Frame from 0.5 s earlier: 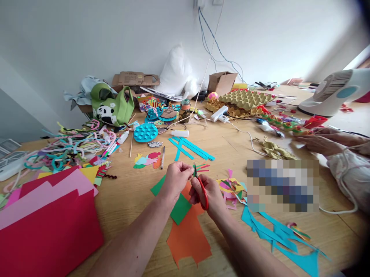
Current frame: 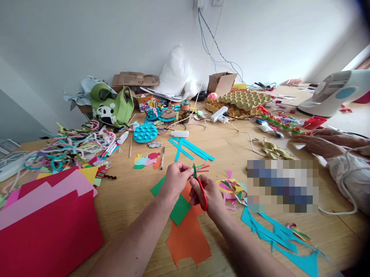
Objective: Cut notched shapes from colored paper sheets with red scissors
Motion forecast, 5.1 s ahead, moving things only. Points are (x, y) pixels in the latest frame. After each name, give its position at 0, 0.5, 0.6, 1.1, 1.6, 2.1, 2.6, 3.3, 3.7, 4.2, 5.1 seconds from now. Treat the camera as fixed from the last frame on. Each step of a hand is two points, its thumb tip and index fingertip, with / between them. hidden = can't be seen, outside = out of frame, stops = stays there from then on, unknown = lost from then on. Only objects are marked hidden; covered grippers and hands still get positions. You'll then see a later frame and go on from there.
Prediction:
red-handled scissors: (201, 189) (201, 190) (201, 189) (211, 182) (216, 176) (204, 170) (202, 187) (204, 184) (206, 182) (204, 184) (206, 175)
left hand: (194, 169)/(193, 172) (194, 169)/(193, 172) (194, 168)/(192, 171) (191, 164)/(188, 164) (190, 166)/(187, 165) (177, 157)/(173, 153) (173, 156)/(170, 151) (175, 165)/(175, 162) (159, 191)/(164, 180) (161, 190)/(166, 178) (164, 190)/(169, 178)
right hand: (188, 180)/(196, 187) (189, 180)/(197, 188) (190, 179)/(197, 187) (200, 169)/(196, 174) (204, 169)/(209, 171) (203, 168)/(204, 169) (202, 183)/(197, 180) unknown

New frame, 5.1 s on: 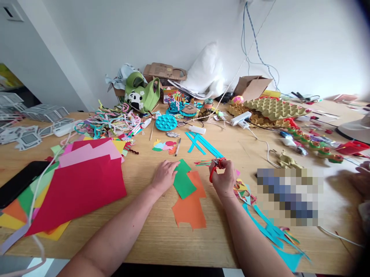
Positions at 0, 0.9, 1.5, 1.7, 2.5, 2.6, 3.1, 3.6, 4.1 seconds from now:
red-handled scissors: (216, 167) (216, 167) (239, 170) (238, 170) (239, 171) (234, 172) (193, 195) (187, 194) (182, 197)
notched green paper sheet: (183, 180) (184, 179) (184, 178) (183, 176) (185, 198) (186, 198) (169, 213) stops
left hand: (176, 172)/(182, 163) (184, 175)/(180, 164) (189, 195)/(183, 170) (187, 190)/(183, 170) (184, 216)/(188, 187) (183, 223)/(188, 188) (165, 216)/(169, 193) (123, 169)/(111, 159) (123, 163)/(112, 155)
right hand: (214, 164)/(217, 165) (214, 165)/(219, 164) (235, 161)/(240, 164) (233, 161)/(239, 165) (231, 161)/(237, 164) (225, 163)/(229, 165) (193, 189)/(193, 188) (184, 190)/(188, 188) (181, 195)/(182, 188)

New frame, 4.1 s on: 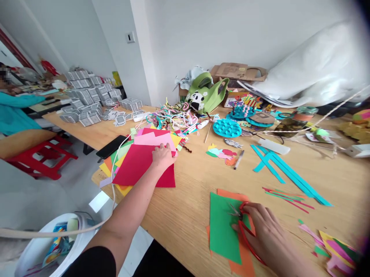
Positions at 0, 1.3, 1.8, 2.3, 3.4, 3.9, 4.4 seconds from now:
red-handled scissors: (246, 225) (249, 207) stops
notched yellow paper sheet: (175, 140) (175, 140) (175, 140) (175, 140) (175, 140) (158, 158) (156, 156)
red and pink paper sheets: (147, 160) (146, 161) (145, 154) (144, 147) (143, 142) stops
left hand: (176, 156)/(168, 145) (159, 159)/(153, 151) (161, 191)/(163, 188) (152, 165)/(144, 152) (149, 156)/(140, 152) (152, 160)/(141, 151) (136, 160)/(138, 146)
right hand: (238, 220)/(240, 211) (164, 146)/(165, 147) unknown

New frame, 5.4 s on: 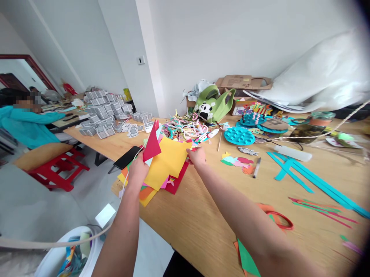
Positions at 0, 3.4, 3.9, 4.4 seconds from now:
notched yellow paper sheet: (166, 162) (216, 185) (230, 167) (244, 178)
red and pink paper sheets: (152, 143) (157, 162) stops
right hand: (186, 152)/(188, 152) (238, 164)/(241, 167) (259, 161)/(258, 161) (266, 171)/(256, 153)

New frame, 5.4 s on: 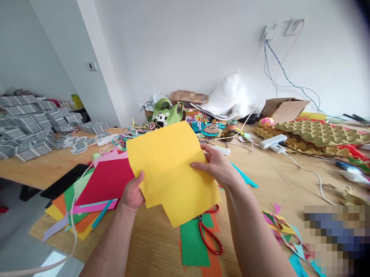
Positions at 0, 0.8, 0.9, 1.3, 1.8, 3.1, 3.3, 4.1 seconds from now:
notched yellow paper sheet: (172, 172) (173, 173) (172, 174) (171, 170) (171, 172) (180, 174) (181, 177) (160, 157)
left hand: (144, 172)/(153, 165) (145, 173)/(153, 166) (146, 173)/(153, 166) (145, 172)/(150, 166) (143, 172)/(149, 164) (149, 171)/(157, 162) (151, 170)/(157, 162) (141, 164)/(148, 156)
right hand: (193, 165)/(192, 149) (191, 167)/(189, 144) (192, 168)/(189, 144) (212, 147)/(212, 135) unknown

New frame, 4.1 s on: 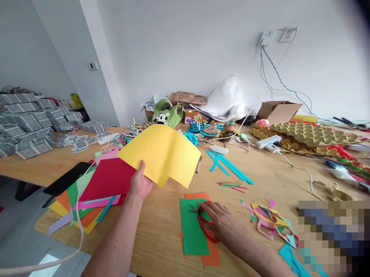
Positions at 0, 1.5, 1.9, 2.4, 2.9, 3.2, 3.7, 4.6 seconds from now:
red-handled scissors: (205, 220) hidden (238, 182) (254, 178) (261, 179) (264, 179) (266, 179) (264, 182)
notched yellow paper sheet: (163, 155) (176, 161) (189, 167) (199, 167) (200, 168) (201, 169) (199, 169) (197, 162)
left hand: (144, 161)/(151, 154) (155, 165)/(163, 159) (148, 163)/(154, 157) (156, 166)/(159, 161) (160, 172)/(163, 167) (160, 172)/(163, 166) (158, 171)/(161, 166) (179, 184)/(186, 177)

